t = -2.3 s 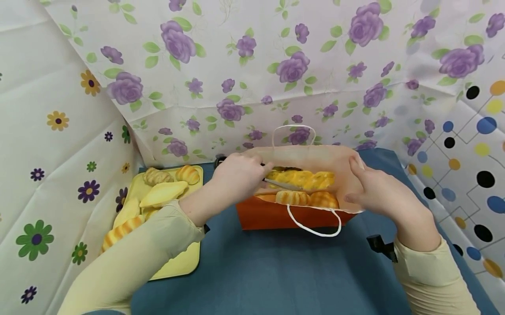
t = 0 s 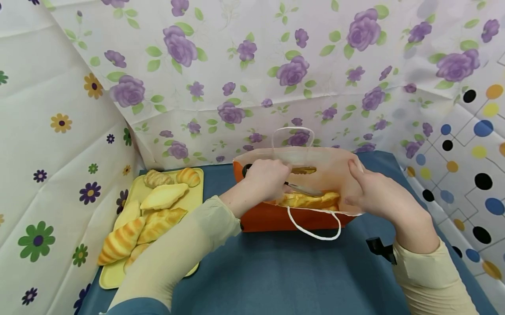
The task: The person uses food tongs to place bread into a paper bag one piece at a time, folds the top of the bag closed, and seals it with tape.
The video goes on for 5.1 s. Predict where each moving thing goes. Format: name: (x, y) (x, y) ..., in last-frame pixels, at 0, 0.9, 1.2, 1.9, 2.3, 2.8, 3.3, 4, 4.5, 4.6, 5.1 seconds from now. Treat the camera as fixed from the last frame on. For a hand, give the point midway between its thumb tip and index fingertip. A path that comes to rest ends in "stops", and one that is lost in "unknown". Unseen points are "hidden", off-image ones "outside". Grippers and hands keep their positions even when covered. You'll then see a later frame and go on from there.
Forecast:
metal food tongs with black handle: (289, 179) (283, 176) (279, 176) (271, 179) (255, 188) (228, 200) (194, 211) (154, 221) (140, 228) (134, 229) (100, 242)
left hand: (285, 185) (289, 177) (288, 176) (280, 176) (263, 183) (236, 195) (202, 206) (157, 218) (141, 227) (133, 227) (103, 240)

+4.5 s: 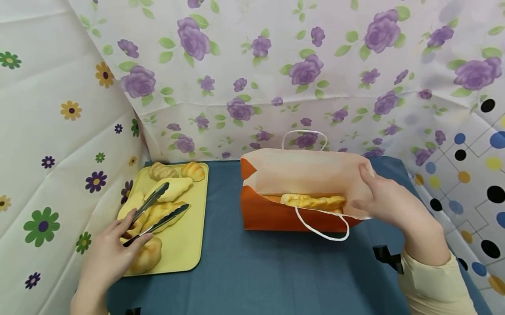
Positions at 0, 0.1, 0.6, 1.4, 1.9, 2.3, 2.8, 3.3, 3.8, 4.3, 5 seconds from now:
metal food tongs with black handle: (144, 220) (139, 221) (105, 232) (95, 247) (89, 247) (90, 246) (94, 243) (91, 243) (106, 225) (134, 212) (160, 203)
orange-striped croissant: (131, 229) (131, 229) (131, 229) (131, 229) (131, 229) (131, 229) (132, 228) (134, 224) (154, 195) (178, 183) (208, 177)
left hand: (145, 220) (138, 220) (108, 230) (96, 257) (93, 253) (93, 253) (97, 251) (95, 246) (112, 220) (139, 208) (166, 199)

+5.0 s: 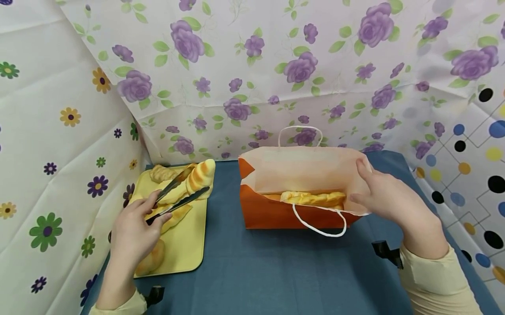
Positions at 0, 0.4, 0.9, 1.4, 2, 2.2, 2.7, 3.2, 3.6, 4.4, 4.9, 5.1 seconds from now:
metal food tongs with black handle: (160, 205) (168, 194) (174, 184) (184, 178) (199, 173) (206, 173) (220, 172) (240, 174) (254, 177) (260, 175) stops
orange-striped croissant: (200, 177) (211, 168) (220, 159) (234, 154) (252, 154) (259, 157) (275, 158) (295, 167) (305, 174) (300, 178) (291, 183) (284, 183)
left hand: (165, 200) (173, 190) (180, 181) (189, 174) (205, 171) (211, 172) (224, 171) (242, 175) (256, 177) (259, 172) (261, 178) (253, 183)

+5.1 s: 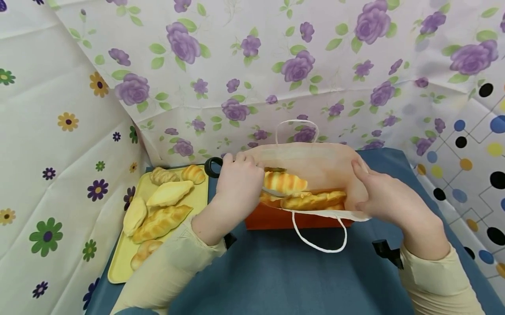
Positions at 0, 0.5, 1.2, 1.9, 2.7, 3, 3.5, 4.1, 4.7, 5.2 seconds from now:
metal food tongs with black handle: (261, 179) (266, 180) (268, 180) (267, 173) (231, 165) (202, 171) (179, 183) (152, 208) (136, 230) (129, 235)
orange-striped croissant: (282, 183) (279, 184) (278, 195) (274, 193) stops
left hand: (252, 184) (254, 178) (257, 175) (258, 175) (237, 164) (208, 170) (186, 181) (160, 204) (141, 227) (133, 233)

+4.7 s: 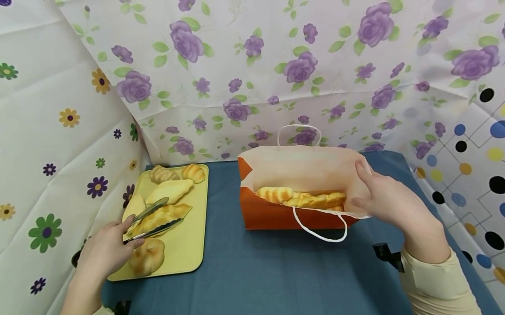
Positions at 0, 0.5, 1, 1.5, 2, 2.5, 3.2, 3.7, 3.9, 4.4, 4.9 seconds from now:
metal food tongs with black handle: (135, 228) (128, 233) (124, 233) (125, 230) (126, 226) (127, 227) (130, 228) (129, 227) (130, 227) (131, 225) (136, 217)
wide twisted golden bread: (160, 220) (160, 220) (160, 220) (160, 220) (160, 220) (160, 220) (160, 220) (164, 220) (167, 220) (171, 212) (177, 195)
left hand: (141, 225) (133, 231) (131, 230) (131, 230) (131, 227) (130, 229) (133, 228) (134, 227) (135, 227) (135, 223) (143, 214)

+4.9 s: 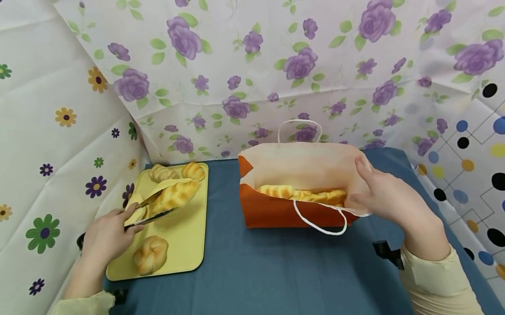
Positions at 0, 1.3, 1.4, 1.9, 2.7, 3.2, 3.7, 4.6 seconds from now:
metal food tongs with black handle: (136, 216) (164, 206) (165, 204) (172, 194) (193, 176) (210, 171) (231, 171) (266, 172)
wide twisted golden bread: (174, 197) (204, 179) (205, 177) (216, 169) (246, 155) (267, 152) (292, 157) (319, 175)
left hand: (142, 214) (169, 201) (170, 200) (177, 190) (198, 174) (214, 168) (235, 170) (272, 173)

